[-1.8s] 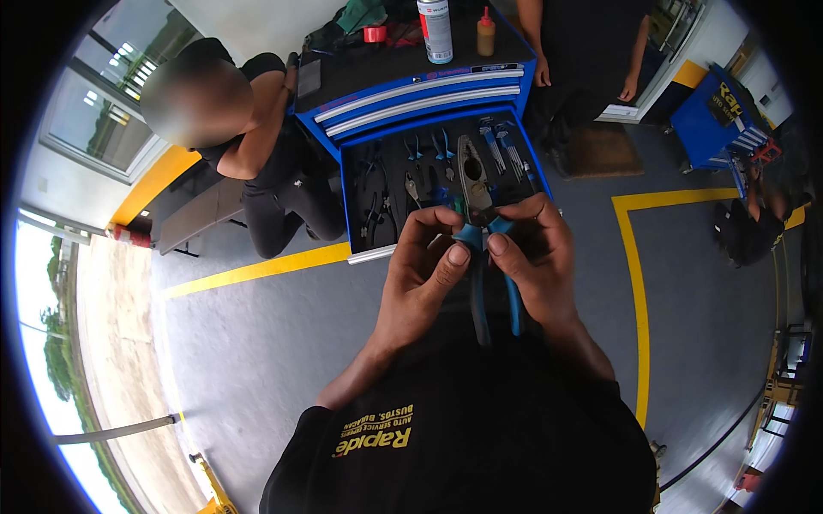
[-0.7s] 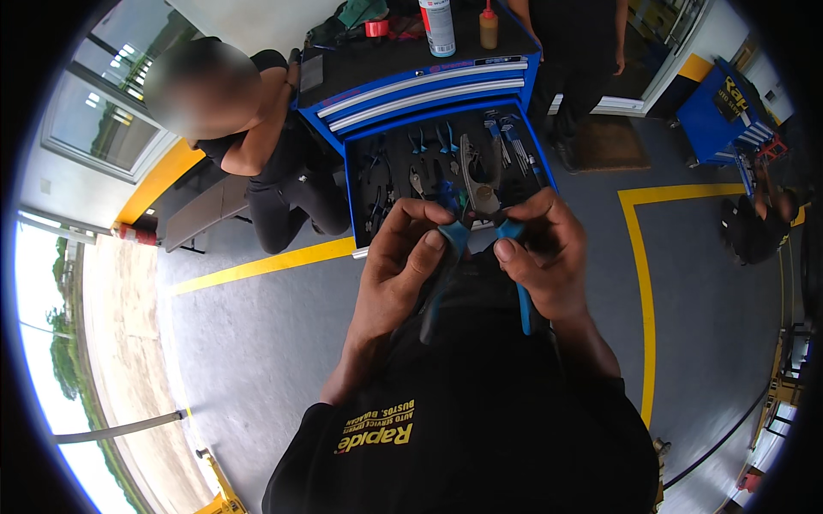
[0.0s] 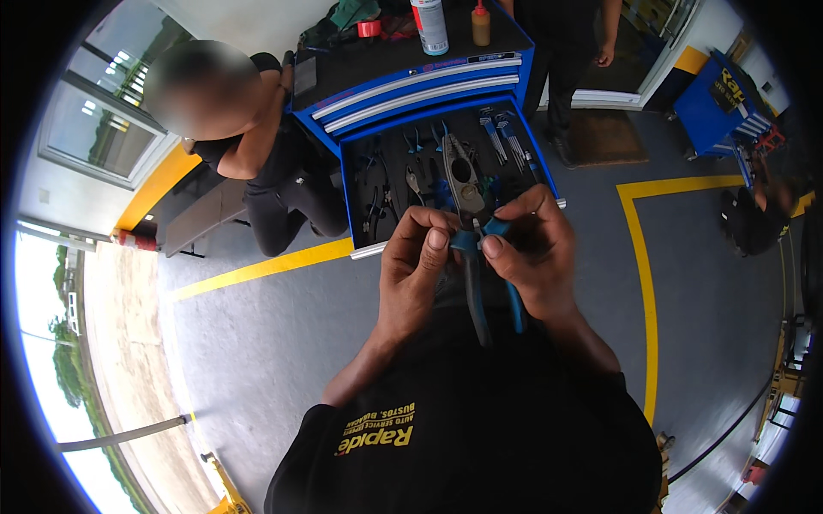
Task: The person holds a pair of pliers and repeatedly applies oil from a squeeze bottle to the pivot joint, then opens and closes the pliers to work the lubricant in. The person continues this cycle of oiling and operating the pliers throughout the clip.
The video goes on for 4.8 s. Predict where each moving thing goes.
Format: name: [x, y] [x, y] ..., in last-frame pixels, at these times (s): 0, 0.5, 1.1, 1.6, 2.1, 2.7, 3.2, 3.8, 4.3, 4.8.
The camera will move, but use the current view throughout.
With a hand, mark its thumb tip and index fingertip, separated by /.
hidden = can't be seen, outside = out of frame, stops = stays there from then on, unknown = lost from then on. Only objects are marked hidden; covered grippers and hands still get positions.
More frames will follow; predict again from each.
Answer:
blue-handled combination pliers: [475, 218] [475, 206] [491, 207] [489, 195] [490, 209] [478, 206] [460, 205] [445, 198] [432, 191] [442, 208]
left hand: [436, 230]/[443, 226] [378, 185]/[391, 182] [473, 239]/[462, 208] [346, 197]/[353, 185] [472, 253]/[458, 242] [428, 215]/[416, 210] [442, 228]/[437, 207] [430, 216]/[434, 211] [430, 207]/[437, 214] [437, 219]/[439, 239]
right hand: [483, 243]/[502, 215] [496, 233]/[512, 208] [497, 225]/[515, 200] [509, 228]/[526, 202] [500, 228]/[520, 203] [497, 235]/[514, 211] [481, 234]/[498, 208] [473, 232]/[481, 193] [444, 243]/[452, 195] [454, 224]/[450, 240]

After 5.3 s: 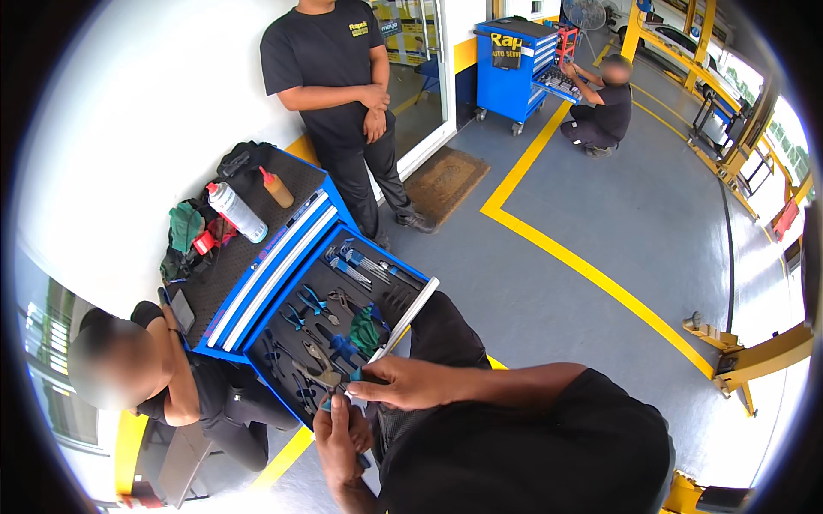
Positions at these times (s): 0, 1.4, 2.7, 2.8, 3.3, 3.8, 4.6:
blue-handled combination pliers: [334, 384] [349, 364] [322, 369] [329, 366] [332, 365] [340, 364] [337, 358]
left hand: [334, 396]/[350, 411] [346, 395]/[362, 370] [328, 389]/[351, 369] [333, 391]/[355, 371] [335, 389]/[357, 365] [344, 391]/[370, 375] [346, 389]/[363, 367]
right hand: [351, 392]/[369, 408] [367, 373]/[374, 382] [370, 397]/[360, 376] [376, 380]/[364, 361] [393, 414]/[390, 410] [391, 345]/[387, 330] [388, 351]/[374, 331]

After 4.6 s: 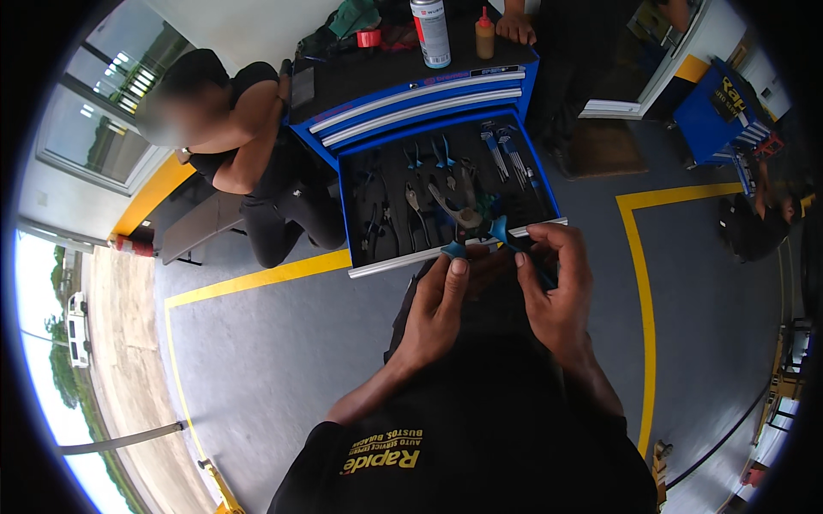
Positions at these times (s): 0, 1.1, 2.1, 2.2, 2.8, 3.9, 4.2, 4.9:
blue-handled combination pliers: [472, 225] [456, 225] [463, 244] [463, 246] [464, 248] [466, 241] [472, 248] [472, 245]
left hand: [463, 262]/[484, 251] [465, 263]/[474, 238] [468, 279]/[478, 262] [470, 280]/[476, 264] [469, 281]/[472, 270] [470, 277]/[480, 259] [471, 280]/[480, 264] [472, 282]/[486, 264]
right hand: [523, 256]/[533, 228] [511, 269]/[514, 235] [506, 276]/[513, 254] [482, 295]/[491, 268] [490, 301]/[492, 274] [511, 274]/[519, 244] [501, 294]/[507, 275] [515, 264]/[524, 245]

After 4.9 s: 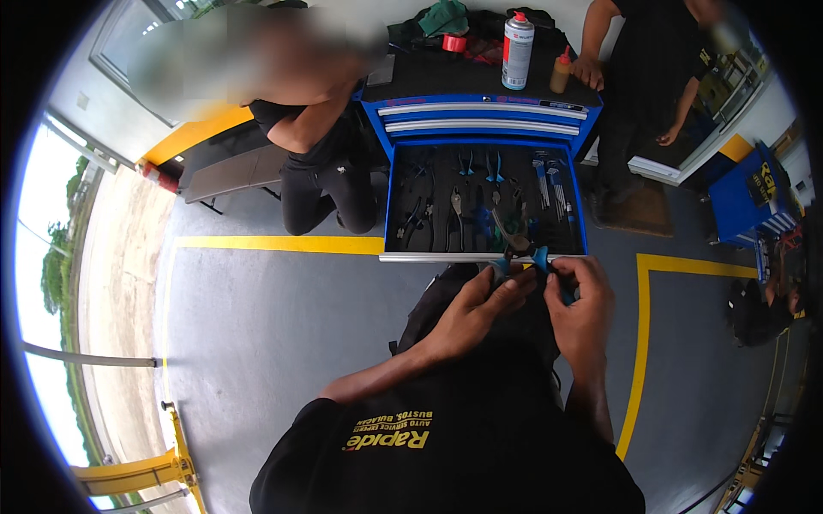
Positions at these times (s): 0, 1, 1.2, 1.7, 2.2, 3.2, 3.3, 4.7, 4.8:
blue-handled combination pliers: [518, 249] [506, 240] [502, 243] [505, 239] [505, 241] [511, 256] [509, 255] [519, 242] [521, 244]
left hand: [512, 281]/[525, 270] [500, 270]/[517, 262] [503, 272]/[514, 263] [501, 273]/[513, 260] [501, 276]/[512, 261] [503, 290]/[514, 273] [503, 288]/[513, 273] [509, 281]/[521, 263] [505, 280]/[520, 263]
right hand: [552, 275]/[564, 261] [537, 271]/[548, 258] [511, 295]/[521, 278] [542, 271]/[557, 250] [545, 268]/[557, 253] [520, 303]/[533, 286] [520, 303]/[533, 286] [564, 277]/[570, 261] [562, 279]/[569, 263]

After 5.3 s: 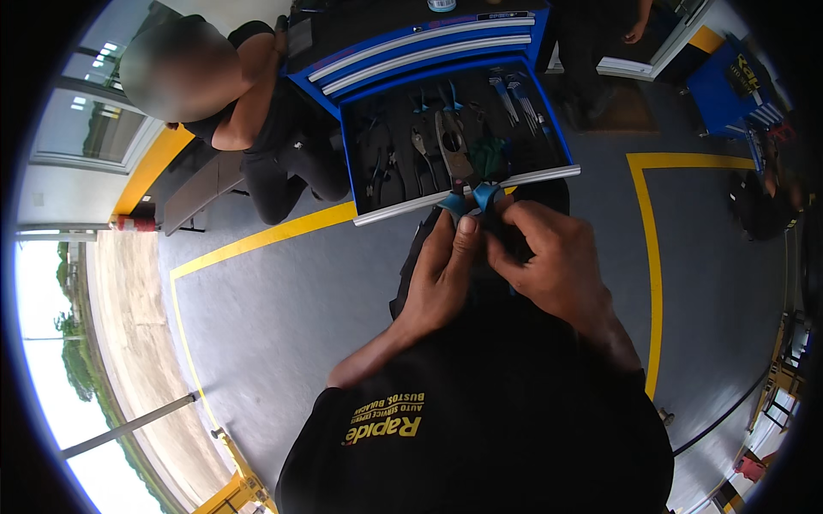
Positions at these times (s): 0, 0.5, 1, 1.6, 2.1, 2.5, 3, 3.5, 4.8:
blue-handled combination pliers: [462, 180] [483, 174] [475, 181] [485, 176] [492, 185] [477, 181] [479, 189] [477, 185] [440, 138]
left hand: [468, 219]/[479, 200] [478, 222]/[489, 200] [477, 219]/[487, 204] [480, 222]/[499, 208] [482, 222]/[501, 212] [471, 218]/[489, 209] [469, 218]/[484, 216] [471, 215]/[485, 211] [444, 170]/[458, 160]
right hand: [499, 233]/[509, 218] [539, 201]/[550, 184] [497, 249]/[500, 223] [549, 213]/[554, 189] [535, 221]/[549, 205] [522, 213]/[536, 196] [497, 241]/[508, 220] [502, 226]/[514, 211] outside

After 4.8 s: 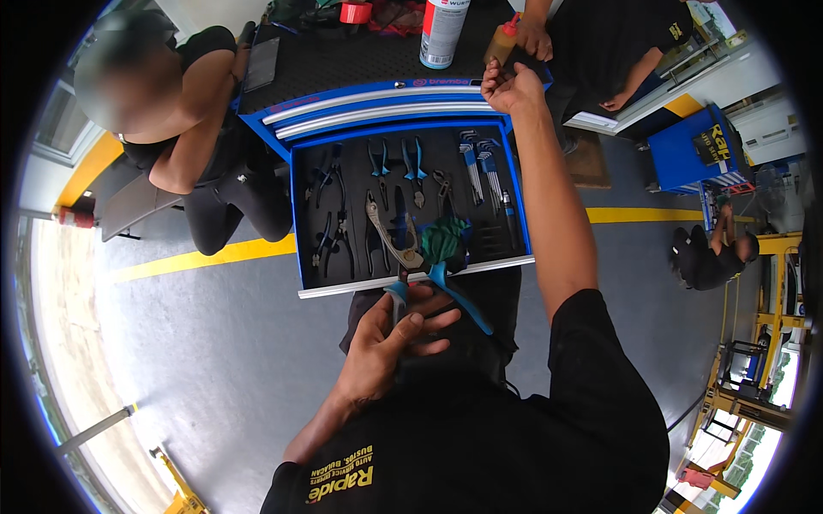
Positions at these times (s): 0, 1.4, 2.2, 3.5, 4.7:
blue-handled combination pliers: [411, 266] [441, 342] [453, 348] [457, 350] [417, 326]
oil squeeze bottle with red nozzle: [502, 44] [542, 295] [552, 312] [554, 358] [527, 120]
left hand: [414, 313]/[427, 291] [429, 430]/[450, 372] [436, 435]/[458, 377] [436, 435]/[460, 386] [407, 415]/[422, 365]
right hand: [517, 65]/[493, 60] [559, 289]/[539, 267] [565, 310]/[564, 276] [549, 368]/[585, 305] [542, 115]/[516, 111]

